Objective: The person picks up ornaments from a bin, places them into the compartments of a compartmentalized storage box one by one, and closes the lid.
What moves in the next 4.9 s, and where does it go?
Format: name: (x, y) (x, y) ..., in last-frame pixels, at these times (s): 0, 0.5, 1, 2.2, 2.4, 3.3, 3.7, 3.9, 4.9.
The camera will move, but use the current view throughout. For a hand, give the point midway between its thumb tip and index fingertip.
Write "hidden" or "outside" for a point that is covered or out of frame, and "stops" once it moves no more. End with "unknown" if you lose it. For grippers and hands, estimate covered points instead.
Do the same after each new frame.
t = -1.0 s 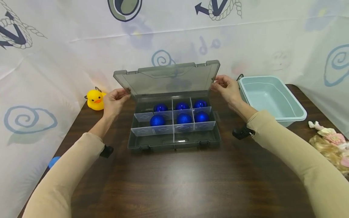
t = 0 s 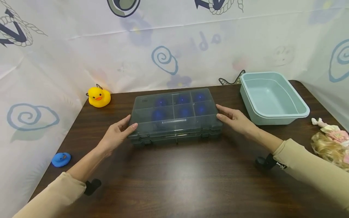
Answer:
left hand: (129, 120) (132, 124) (153, 117) (198, 126) (198, 126) unknown
right hand: (212, 110) (212, 115) (212, 116) (221, 119) (220, 131) (206, 140) (206, 140) (206, 140) (204, 138)

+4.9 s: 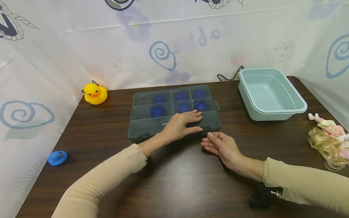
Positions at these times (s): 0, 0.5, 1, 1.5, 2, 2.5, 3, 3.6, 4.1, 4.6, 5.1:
left hand: (197, 123) (197, 123) (193, 122) (144, 128) (139, 129) (138, 128) unknown
right hand: (203, 134) (202, 133) (201, 134) (183, 139) (153, 147) (147, 146) (146, 146) (145, 148) (140, 142) stops

